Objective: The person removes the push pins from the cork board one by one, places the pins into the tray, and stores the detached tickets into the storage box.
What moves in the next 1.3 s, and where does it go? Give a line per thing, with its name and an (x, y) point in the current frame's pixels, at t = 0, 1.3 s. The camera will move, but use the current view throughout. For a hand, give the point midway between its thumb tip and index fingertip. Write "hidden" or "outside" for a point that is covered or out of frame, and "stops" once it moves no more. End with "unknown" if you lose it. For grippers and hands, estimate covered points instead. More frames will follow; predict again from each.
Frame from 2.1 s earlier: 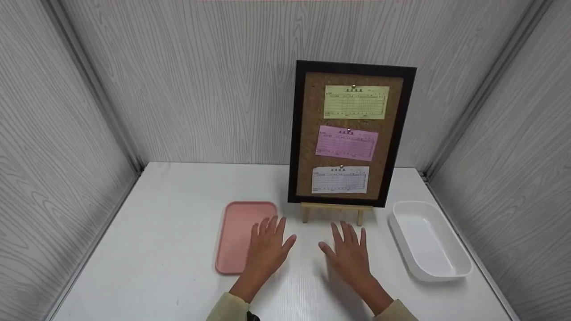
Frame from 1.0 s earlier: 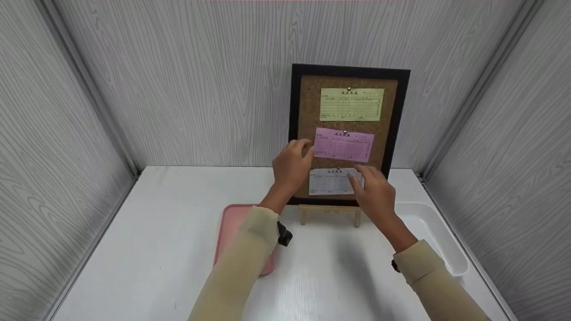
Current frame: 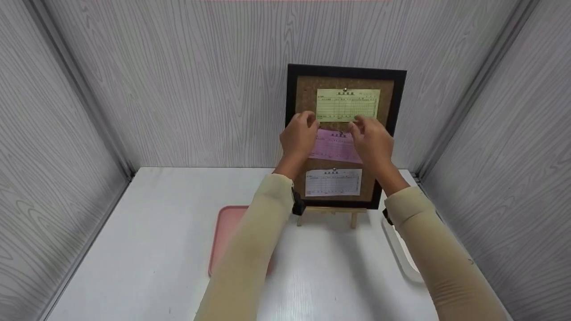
left hand: (312, 115) (328, 90)
right hand: (347, 117) (371, 95)

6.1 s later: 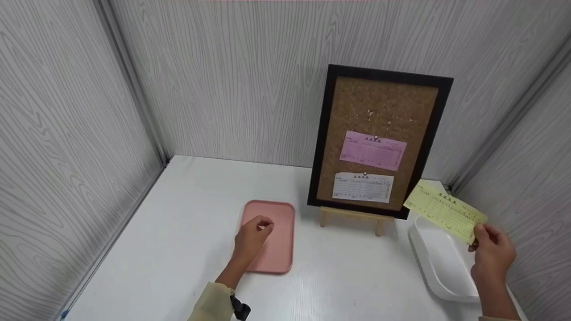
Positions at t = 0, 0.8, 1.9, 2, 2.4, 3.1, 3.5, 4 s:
yellow paper ticket: hidden (458, 240) (452, 255) (452, 255) (448, 257) (441, 257) stops

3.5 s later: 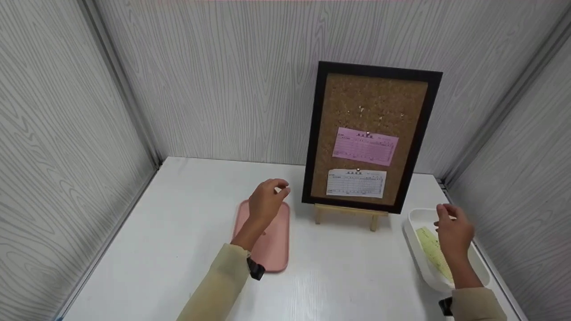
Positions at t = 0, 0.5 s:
left hand: (285, 182) (321, 148)
right hand: (437, 199) (410, 168)

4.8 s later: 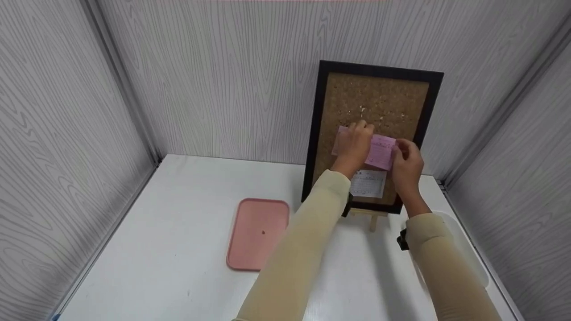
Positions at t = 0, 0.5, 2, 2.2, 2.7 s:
pink paper ticket: (370, 150) (370, 150) (366, 149) (370, 150) (382, 157)
left hand: (365, 127) (364, 128) (354, 142) (340, 148) (313, 178)
right hand: (392, 140) (391, 139) (393, 141) (397, 143) (412, 150)

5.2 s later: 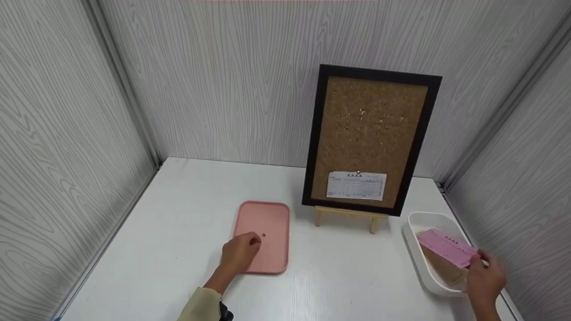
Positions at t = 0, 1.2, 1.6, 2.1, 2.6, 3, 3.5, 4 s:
pink paper ticket: (447, 248) (445, 260) stops
left hand: (256, 238) (255, 231) (270, 213) (303, 190) (335, 180) (349, 171) (356, 168) (356, 168)
right hand: (474, 248) (473, 250) (452, 233) (416, 211) (395, 195) (387, 184) (382, 180) (379, 182)

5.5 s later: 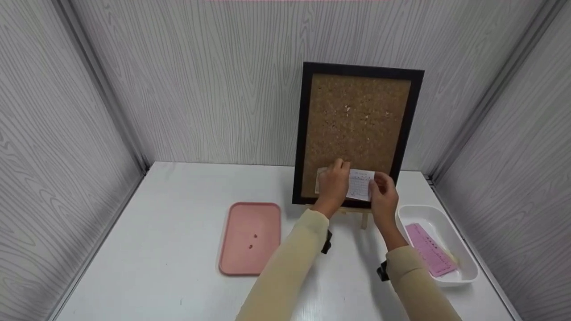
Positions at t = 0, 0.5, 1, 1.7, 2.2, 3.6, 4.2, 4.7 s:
white paper ticket: (352, 184) (352, 184) (352, 184) (351, 184) (351, 185) (366, 194) (402, 213) (427, 224)
left hand: (344, 162) (343, 164) (343, 164) (343, 164) (344, 167) (277, 205) (249, 228) (240, 236)
right hand: (370, 173) (368, 173) (369, 174) (367, 174) (366, 174) (395, 185) (433, 209) (457, 223)

